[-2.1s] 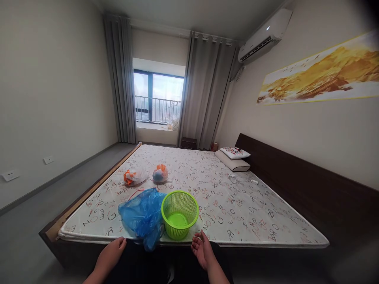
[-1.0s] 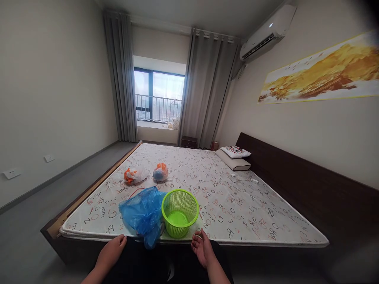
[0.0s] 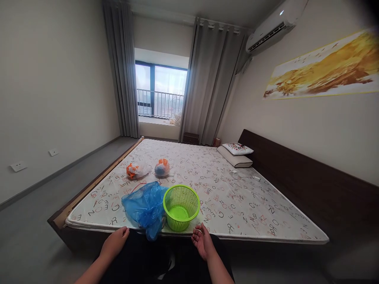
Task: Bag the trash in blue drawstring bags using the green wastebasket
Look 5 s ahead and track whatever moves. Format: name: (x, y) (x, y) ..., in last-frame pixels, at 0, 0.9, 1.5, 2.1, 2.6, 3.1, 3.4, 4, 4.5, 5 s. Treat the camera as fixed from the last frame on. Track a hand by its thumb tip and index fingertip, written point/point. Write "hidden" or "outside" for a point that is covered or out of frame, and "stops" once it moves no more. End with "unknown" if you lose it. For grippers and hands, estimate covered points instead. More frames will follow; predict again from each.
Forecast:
blue plastic bag with red drawstring: (143, 205) (143, 206) (155, 236) (144, 244) (153, 244) (159, 221) (163, 238) (167, 233) (167, 244) (171, 237)
left hand: (129, 228)/(129, 236) (148, 242)/(150, 239) outside/(183, 283) unknown
right hand: (201, 223)/(197, 228) (200, 223)/(197, 229) (172, 235)/(170, 232) outside (167, 230)/(167, 216) (176, 225)/(177, 216) (172, 233)/(168, 230) (182, 223)/(192, 200) (192, 209)/(194, 208) (194, 207)/(195, 208)

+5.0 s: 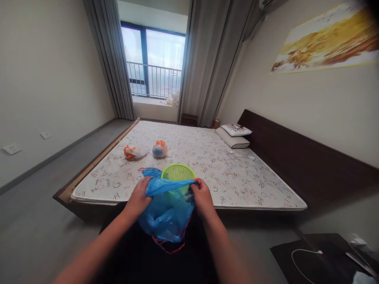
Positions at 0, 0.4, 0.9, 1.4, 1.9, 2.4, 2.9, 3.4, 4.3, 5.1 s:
blue plastic bag with red drawstring: (168, 209) (170, 203) (172, 200) (168, 210) (155, 204) (154, 209) (159, 216) (162, 213) (165, 205) (163, 217)
left hand: (150, 195)/(154, 177) (187, 233)/(184, 219) (185, 224)/(181, 211) (162, 201)/(163, 201) (142, 181)/(139, 179) (133, 179)/(130, 180) (162, 192)/(171, 203) (169, 209)/(177, 210) (128, 184)/(128, 178) (144, 218)/(151, 199)
right hand: (189, 183)/(190, 184) (190, 181)/(191, 183) (189, 180)/(188, 182) (187, 185)/(190, 190) (200, 184)/(204, 188) (204, 183)/(209, 189) (170, 198)/(169, 199) (165, 213)/(173, 209) (207, 185)/(210, 184) (176, 191)/(176, 194)

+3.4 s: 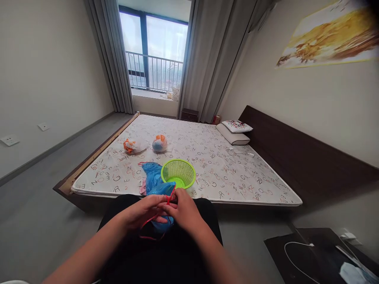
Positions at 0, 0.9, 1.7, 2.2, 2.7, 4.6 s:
blue plastic bag with red drawstring: (161, 206) (164, 198) (162, 210) (155, 216) (160, 202) (184, 160)
left hand: (168, 202)/(176, 203) (127, 177)/(127, 171) (143, 210)/(150, 192) (133, 221)/(144, 207) (146, 204)/(146, 180) (176, 153)/(177, 156)
right hand: (165, 206)/(172, 202) (207, 180)/(209, 178) (175, 185)/(175, 187) (157, 200)/(162, 202) (174, 183)/(174, 184) (194, 169)/(194, 167)

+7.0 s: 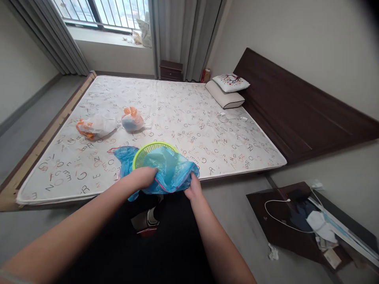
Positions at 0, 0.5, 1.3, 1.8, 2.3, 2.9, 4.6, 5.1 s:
blue plastic bag with red drawstring: (169, 172) (172, 171) (154, 174) (165, 170) (167, 167) (168, 166) (167, 172) (173, 171)
right hand: (189, 169)/(186, 168) (187, 173)/(185, 171) (179, 176)/(180, 172) (183, 173)/(181, 172) (186, 172)/(184, 170) stops

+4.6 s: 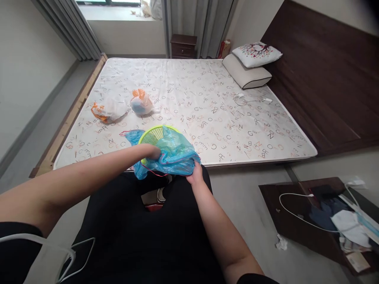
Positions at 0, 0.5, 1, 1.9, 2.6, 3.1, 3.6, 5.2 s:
blue plastic bag with red drawstring: (172, 155) (178, 154) (181, 148) (164, 154) (158, 150) (165, 150) (160, 147) (166, 148)
right hand: (193, 156)/(189, 155) (192, 156)/(189, 154) (196, 154)/(192, 151) (189, 161)/(189, 160) (179, 156)/(171, 147) (190, 144)/(188, 134) (185, 134)/(183, 127) (157, 148)/(160, 147)

